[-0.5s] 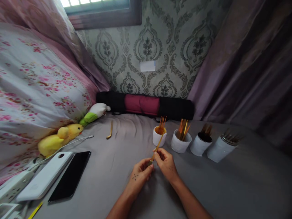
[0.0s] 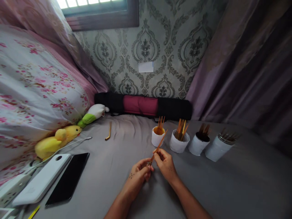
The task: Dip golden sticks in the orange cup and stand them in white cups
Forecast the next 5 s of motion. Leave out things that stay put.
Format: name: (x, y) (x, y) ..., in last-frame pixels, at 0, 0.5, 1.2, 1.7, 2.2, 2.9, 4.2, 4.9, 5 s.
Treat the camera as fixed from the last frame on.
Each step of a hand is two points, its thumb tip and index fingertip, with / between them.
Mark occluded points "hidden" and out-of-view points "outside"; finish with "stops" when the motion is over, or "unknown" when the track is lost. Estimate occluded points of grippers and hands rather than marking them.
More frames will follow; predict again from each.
long golden stick with curved tip: (158, 147) (159, 148) (160, 151) (162, 151) (164, 152) (163, 151) (168, 139) (174, 122) (173, 121)
left hand: (151, 165)/(152, 159) (151, 166)/(152, 161) (151, 167)/(152, 162) (150, 167)/(152, 162) (150, 167)/(151, 161) (150, 165)/(150, 161) (143, 159)/(145, 159) stops
right hand: (155, 153)/(153, 154) (155, 153)/(153, 154) (164, 147)/(161, 146) (172, 142)/(169, 141) (182, 139)/(177, 139) (180, 139)/(176, 140) (186, 124)/(184, 127) (194, 106)/(191, 109) (191, 106)/(189, 108)

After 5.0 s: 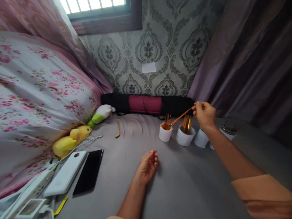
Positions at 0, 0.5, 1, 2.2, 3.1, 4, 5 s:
long golden stick with curved tip: (181, 116) (177, 117) (173, 120) (170, 123) (168, 124) stops
right hand: (197, 102)/(195, 104) (187, 103)/(185, 105) (180, 107)/(179, 109) (173, 114)/(172, 116) (170, 118)/(169, 118) (169, 120)/(168, 120) (171, 120)/(170, 120)

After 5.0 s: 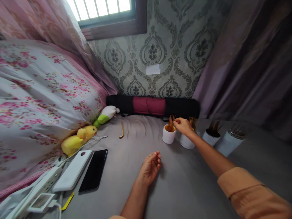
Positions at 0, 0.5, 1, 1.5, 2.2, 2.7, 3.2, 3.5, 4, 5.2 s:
left hand: (157, 153)/(159, 153) (157, 153)/(159, 153) (157, 153)/(159, 153) (157, 153)/(159, 153) (157, 153)/(159, 153) (157, 153)/(159, 153) (157, 152)/(159, 152) (156, 149)/(157, 148) (146, 138)/(145, 138) (128, 133)/(129, 133)
right hand: (175, 122)/(174, 122) (179, 121)/(177, 121) (183, 121)/(180, 125) (182, 126)/(179, 131) (170, 139)/(167, 145) (166, 145)/(164, 149) stops

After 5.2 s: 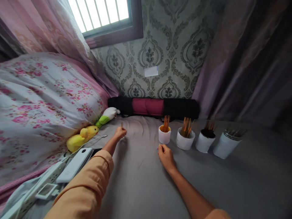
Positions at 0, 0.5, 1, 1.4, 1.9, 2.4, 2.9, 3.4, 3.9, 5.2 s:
left hand: (126, 132)/(126, 133) (122, 133)/(122, 132) (122, 135)/(121, 135) (120, 137)/(121, 136) (121, 136)/(121, 136) (120, 136)/(121, 136) (121, 136)/(120, 135) (121, 136)/(120, 135) (120, 135)/(121, 134) (121, 133)/(120, 134)

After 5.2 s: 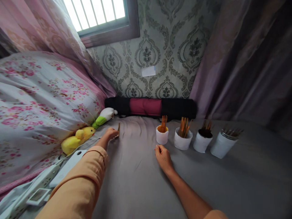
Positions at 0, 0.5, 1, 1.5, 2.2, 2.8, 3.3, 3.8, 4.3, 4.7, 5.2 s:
long golden stick with curved tip: (119, 130) (120, 129) (122, 130) (129, 132) (141, 140) (145, 143) (149, 140) (153, 142) (153, 142) (155, 141) (156, 142)
left hand: (118, 134)/(117, 135) (122, 131)/(122, 131) (126, 132)/(127, 131) (133, 136)/(134, 135) (147, 149)/(149, 148) (152, 156)/(153, 152) (153, 159)/(154, 153) (156, 161)/(158, 156) (156, 161)/(159, 158) (157, 160)/(158, 159) (153, 157)/(155, 153)

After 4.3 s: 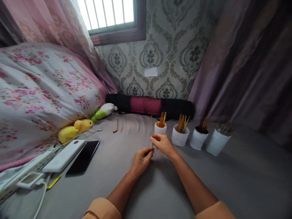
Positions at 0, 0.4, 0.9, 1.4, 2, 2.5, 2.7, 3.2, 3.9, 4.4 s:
long golden stick with curved tip: (152, 134) (154, 133) (155, 133) (158, 136) (162, 139) (162, 137) (164, 131) (174, 113) (166, 116) (161, 118)
left hand: (154, 151)/(157, 150) (155, 151)/(155, 150) (151, 148)/(153, 145) (153, 151)/(156, 149) (155, 154)/(158, 152) (152, 149)/(155, 149) (149, 145)/(153, 147) stops
right hand: (151, 137)/(150, 139) (152, 138)/(152, 140) (153, 136)/(153, 140) (157, 134)/(157, 138) (171, 122)/(169, 126) (173, 121)/(172, 124) (177, 115)/(176, 118) (185, 100)/(184, 103) (171, 103)/(170, 106) (161, 108)/(160, 111)

